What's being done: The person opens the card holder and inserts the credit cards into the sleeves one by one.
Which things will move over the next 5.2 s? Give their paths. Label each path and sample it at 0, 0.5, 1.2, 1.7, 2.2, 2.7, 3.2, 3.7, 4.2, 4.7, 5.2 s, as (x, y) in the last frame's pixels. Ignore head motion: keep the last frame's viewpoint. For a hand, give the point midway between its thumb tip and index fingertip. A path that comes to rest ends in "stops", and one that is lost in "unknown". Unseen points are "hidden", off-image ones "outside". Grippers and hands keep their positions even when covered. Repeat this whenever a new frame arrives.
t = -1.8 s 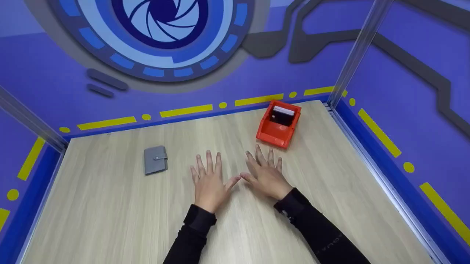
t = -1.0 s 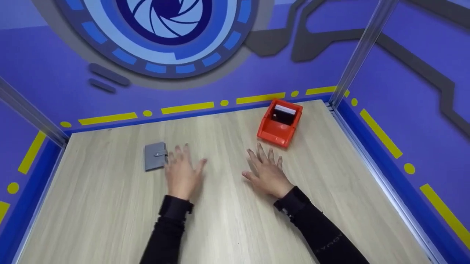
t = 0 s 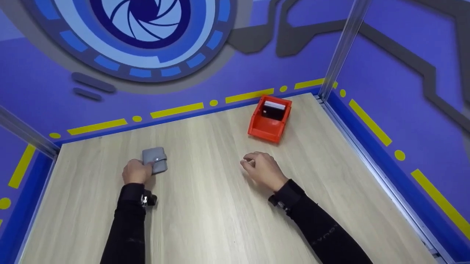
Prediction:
grey card holder: (154, 160) (193, 162) (231, 172) (233, 167) (226, 162) (224, 160) (230, 163) (231, 164) (234, 165) (234, 163) (229, 171)
left hand: (153, 169) (189, 163) (229, 176) (233, 173) (223, 168) (223, 165) (228, 167) (229, 166) (232, 165) (232, 171) (210, 175)
right hand: (245, 163) (245, 163) (243, 174) (244, 173) (247, 165) (245, 157) (244, 163) (243, 165) (247, 165) (245, 165) (251, 168)

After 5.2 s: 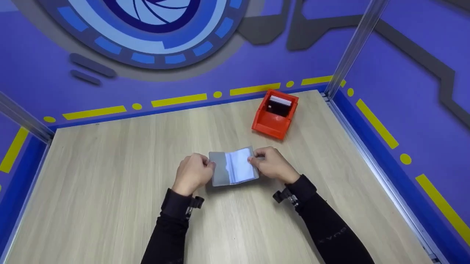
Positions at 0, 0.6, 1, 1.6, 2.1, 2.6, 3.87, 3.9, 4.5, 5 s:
grey card holder: (233, 167) (233, 174) (233, 174) (233, 174) (234, 176) (231, 178) (235, 175) stops
left hand: (212, 170) (212, 177) (212, 177) (212, 177) (214, 177) (213, 176) (217, 178) stops
right hand: (255, 165) (252, 163) (245, 163) (247, 163) (246, 161) (228, 166) (243, 145) (246, 141) (282, 110) (285, 108)

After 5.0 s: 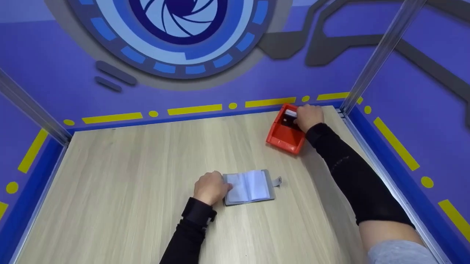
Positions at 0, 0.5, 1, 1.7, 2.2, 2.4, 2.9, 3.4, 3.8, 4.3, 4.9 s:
black credit card: (289, 122) (291, 119) (291, 115) (250, 179) (248, 184) (248, 184) (240, 186) (235, 187) stops
right hand: (300, 123) (303, 119) (298, 121) (263, 183) (262, 187) (259, 187) (253, 190) (248, 193) (256, 177) (258, 179) (262, 177)

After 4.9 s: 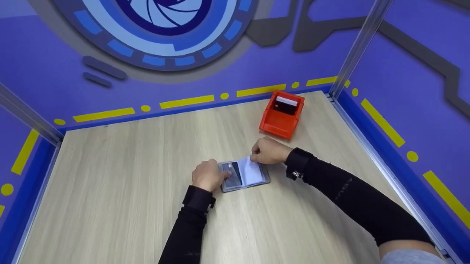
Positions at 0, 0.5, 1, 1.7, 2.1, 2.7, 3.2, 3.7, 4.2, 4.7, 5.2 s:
black credit card: (285, 108) (285, 108) (285, 108) (285, 108) (285, 108) (285, 108) (281, 106) (281, 104) (281, 101) (267, 120) (248, 168)
right hand: (257, 163) (240, 163) (231, 168) (238, 158) (269, 120) (288, 109) (293, 106) (292, 105) (291, 104) (276, 125) (258, 169)

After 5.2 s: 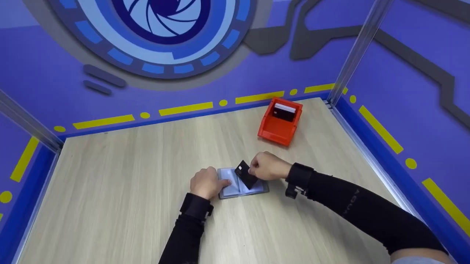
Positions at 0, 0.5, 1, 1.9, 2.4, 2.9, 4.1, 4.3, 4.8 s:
black credit card: (246, 175) (240, 177) (238, 177) (232, 181) stops
right hand: (256, 176) (250, 180) (248, 180) (244, 185) (246, 178) (260, 172) (251, 173) (253, 173) (252, 169)

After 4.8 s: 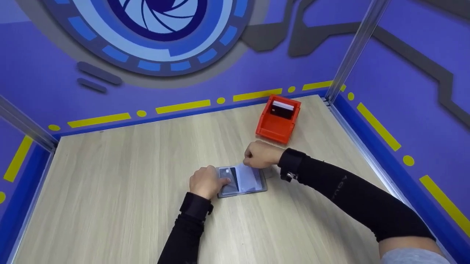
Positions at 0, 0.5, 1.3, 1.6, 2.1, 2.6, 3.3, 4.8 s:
black credit card: (281, 112) (281, 112) (281, 112) (281, 112) (281, 112) (278, 107) (278, 106) (250, 179)
right hand: (251, 167) (233, 170) (228, 167) (232, 169) (279, 117) (285, 113) (286, 110) (256, 176)

